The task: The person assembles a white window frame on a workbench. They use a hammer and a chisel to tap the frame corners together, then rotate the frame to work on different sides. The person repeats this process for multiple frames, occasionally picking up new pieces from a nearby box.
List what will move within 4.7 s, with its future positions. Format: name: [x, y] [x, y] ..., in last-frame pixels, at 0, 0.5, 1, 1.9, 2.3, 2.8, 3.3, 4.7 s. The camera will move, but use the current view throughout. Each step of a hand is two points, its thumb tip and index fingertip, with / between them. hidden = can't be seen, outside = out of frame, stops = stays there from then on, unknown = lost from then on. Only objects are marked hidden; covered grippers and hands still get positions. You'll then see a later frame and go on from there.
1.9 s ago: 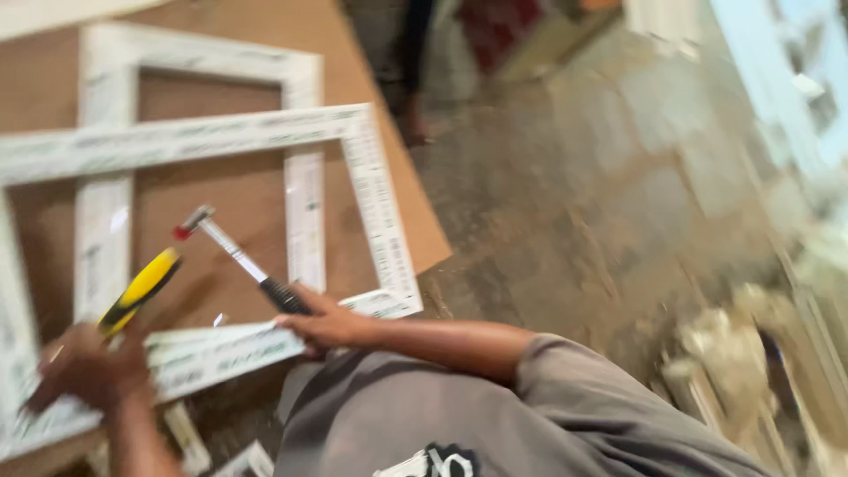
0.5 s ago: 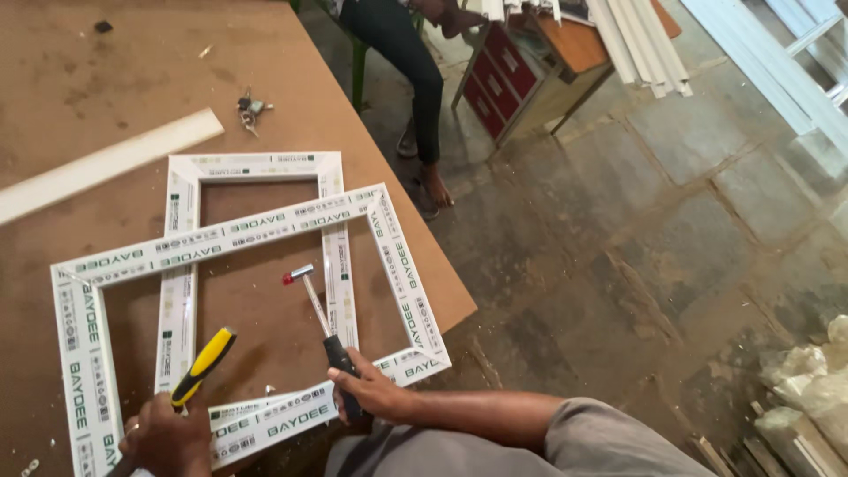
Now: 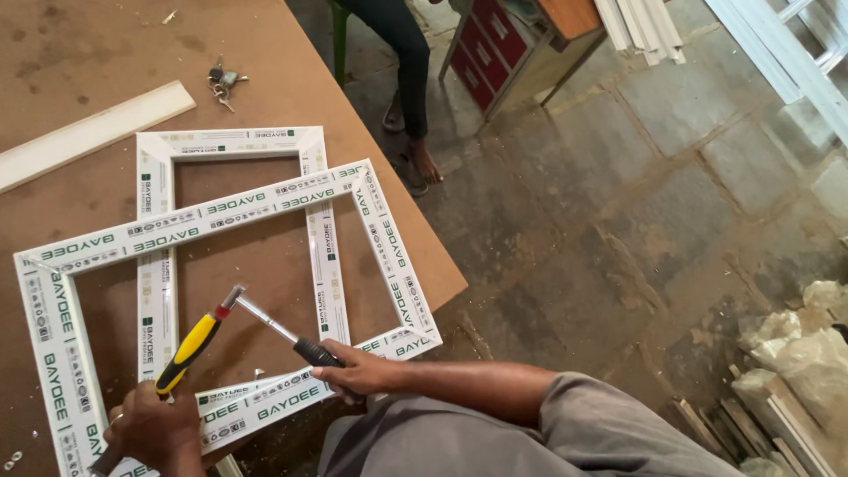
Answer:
small hammer with red tip and black grip: [286, 334] [304, 323] [333, 279] [315, 290] [327, 277] [299, 322] [317, 287] [306, 298]
chisel with yellow and black handle: [163, 386] [168, 384] [180, 359] [171, 364] [173, 365] [171, 373] [171, 369] [172, 361]
left hand: [181, 372]/[163, 399] [183, 379]/[163, 389] [203, 349]/[172, 368] [175, 365]/[171, 368] [175, 362]/[171, 369] [182, 371]/[169, 376] [178, 367]/[167, 374] [188, 358]/[170, 365]
right hand: [317, 366]/[317, 356] [322, 356]/[321, 349] [346, 315]/[351, 320] [327, 330]/[327, 325] [340, 309]/[339, 305] [321, 356]/[319, 348] [329, 325]/[330, 318] [322, 333]/[325, 331]

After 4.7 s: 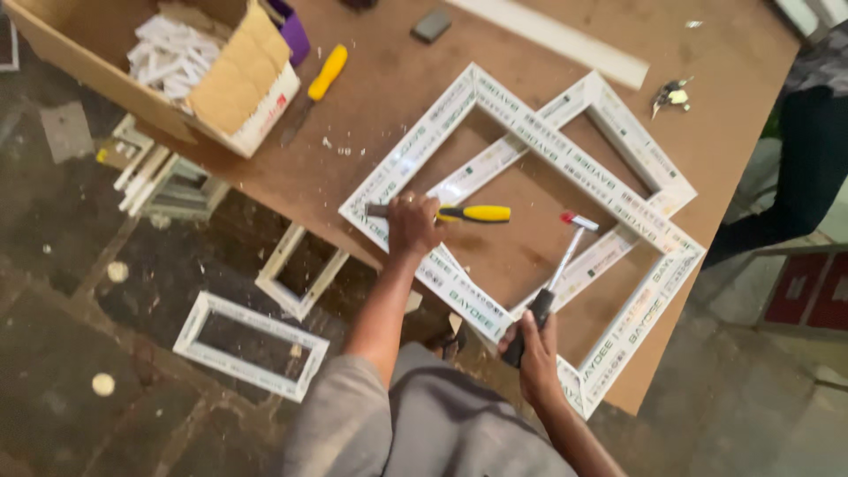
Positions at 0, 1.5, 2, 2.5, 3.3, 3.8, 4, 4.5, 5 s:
small hammer with red tip and black grip: [551, 285] [520, 281] [525, 280] [528, 284] [583, 287] [536, 299] [548, 301] [515, 304] [517, 313]
right hand: [531, 314]/[529, 315] [512, 316]/[510, 317] [520, 308]/[516, 310] [522, 310]/[518, 314] [566, 311]/[560, 310] [530, 322]/[522, 323] [533, 323]/[530, 332] [497, 330]/[502, 331] [502, 333]/[502, 339]

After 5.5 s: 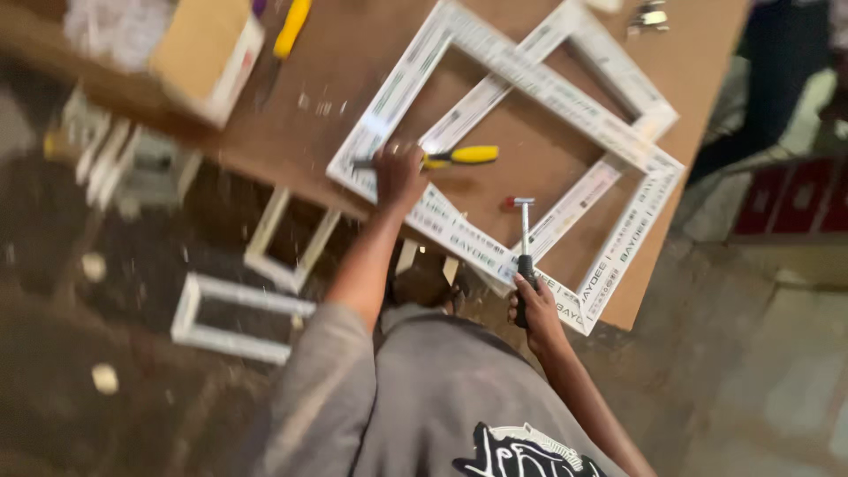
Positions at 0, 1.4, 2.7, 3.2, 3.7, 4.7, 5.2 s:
small hammer with red tip and black grip: [525, 257] [509, 224] [554, 210] [529, 216] [519, 219] [591, 249] [496, 233]
chisel with yellow and black handle: [427, 159] [419, 159] [418, 160] [417, 160] [415, 161] [408, 171] [381, 169]
left hand: [430, 169]/[424, 158] [423, 161]/[414, 159] [422, 164]/[414, 162] [422, 166]/[415, 160] [422, 163]/[413, 161] [412, 172]/[405, 167] [400, 177]/[390, 163]
right hand: [520, 281]/[523, 287] [509, 249]/[507, 256] [540, 240]/[532, 244] [523, 247]/[518, 245] [522, 244]/[518, 253] [552, 277]/[560, 266] [493, 287]/[501, 275]

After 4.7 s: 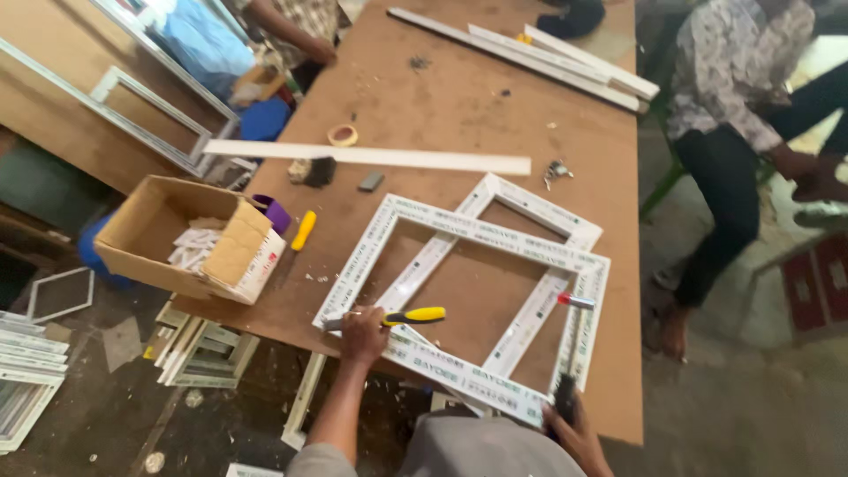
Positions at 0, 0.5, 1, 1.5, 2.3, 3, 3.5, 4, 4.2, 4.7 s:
small hammer with red tip and black grip: [571, 363] [470, 361] [462, 367] [444, 381] [461, 350] [457, 350] [472, 356] [521, 374] [526, 386] [519, 380]
chisel with yellow and black handle: [386, 319] [367, 323] [351, 326] [335, 329] [332, 326] [327, 327] [336, 317] [407, 295] [426, 293] [400, 292]
large white window frame with green BAYDEE lettering: [469, 299] [469, 299] [469, 299] [469, 299] [486, 311] [490, 311] [494, 311] [494, 310] [491, 305] [486, 306]
right hand: [540, 399]/[550, 388] [477, 416]/[487, 404] [451, 419]/[468, 412] [422, 427]/[436, 430] [451, 388]/[470, 367] [451, 393]/[470, 382] [463, 401]/[478, 390] [504, 422]/[518, 426] [515, 438]/[528, 437] [511, 430]/[526, 431]

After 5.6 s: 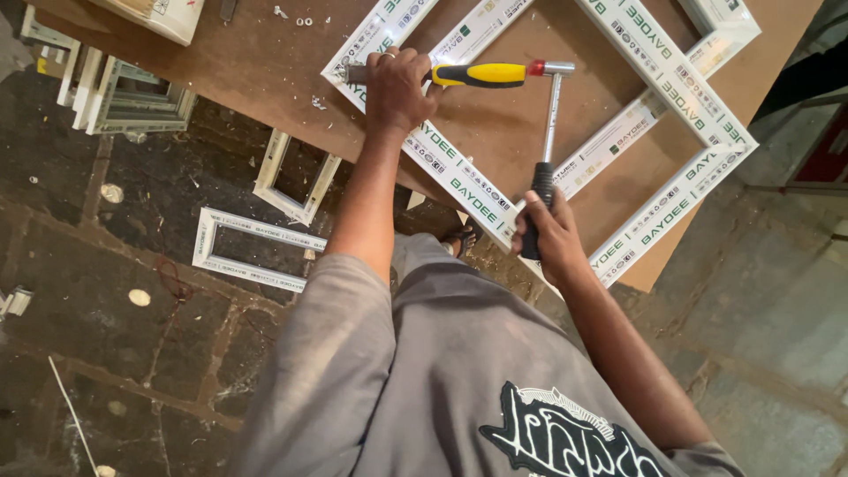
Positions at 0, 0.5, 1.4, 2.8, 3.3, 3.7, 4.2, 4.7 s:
small hammer with red tip and black grip: [545, 159] [576, 161] [542, 156] [604, 143] [532, 141] [516, 145] stops
chisel with yellow and black handle: [435, 74] [436, 74] [430, 74] [422, 61] [427, 58] [437, 78] [458, 94] [462, 99]
left hand: [444, 77]/[428, 73] [443, 77]/[428, 72] [433, 79]/[425, 73] [427, 61]/[418, 58] [423, 51]/[427, 45] [425, 89]/[433, 84] [437, 105]/[444, 87] [442, 125]/[446, 93]
right hand: [533, 195]/[532, 197] [547, 190]/[543, 193] [528, 187]/[527, 195] [563, 158]/[557, 168] [514, 194]/[533, 167] [485, 229]/[502, 208] [472, 278]/[490, 273] [477, 319]/[482, 313]

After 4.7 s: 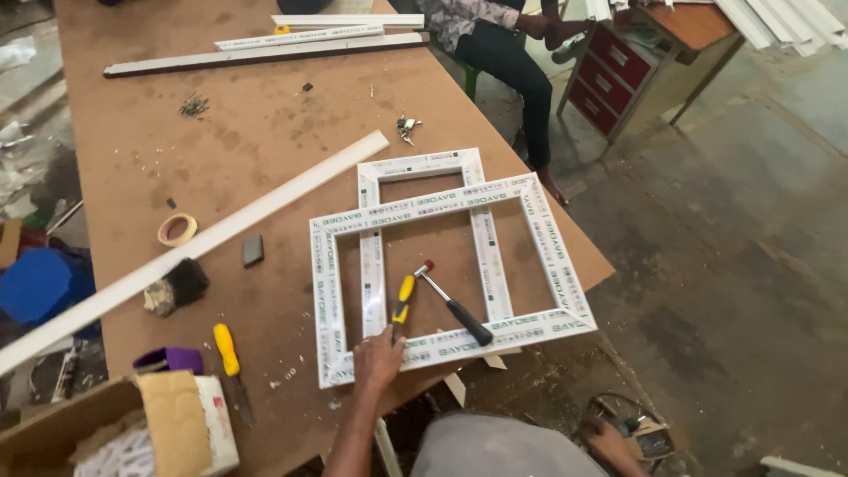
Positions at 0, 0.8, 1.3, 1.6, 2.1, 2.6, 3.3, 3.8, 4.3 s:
left hand: [405, 338]/[389, 323] outside outside outside outside outside outside [430, 432]/[419, 427] [424, 458]/[416, 462]
right hand: [565, 415]/[565, 408] [610, 440]/[607, 424] [536, 449]/[540, 428] outside [536, 458]/[550, 455] outside [575, 461]/[580, 472] [472, 335]/[482, 340] [444, 328]/[440, 299]

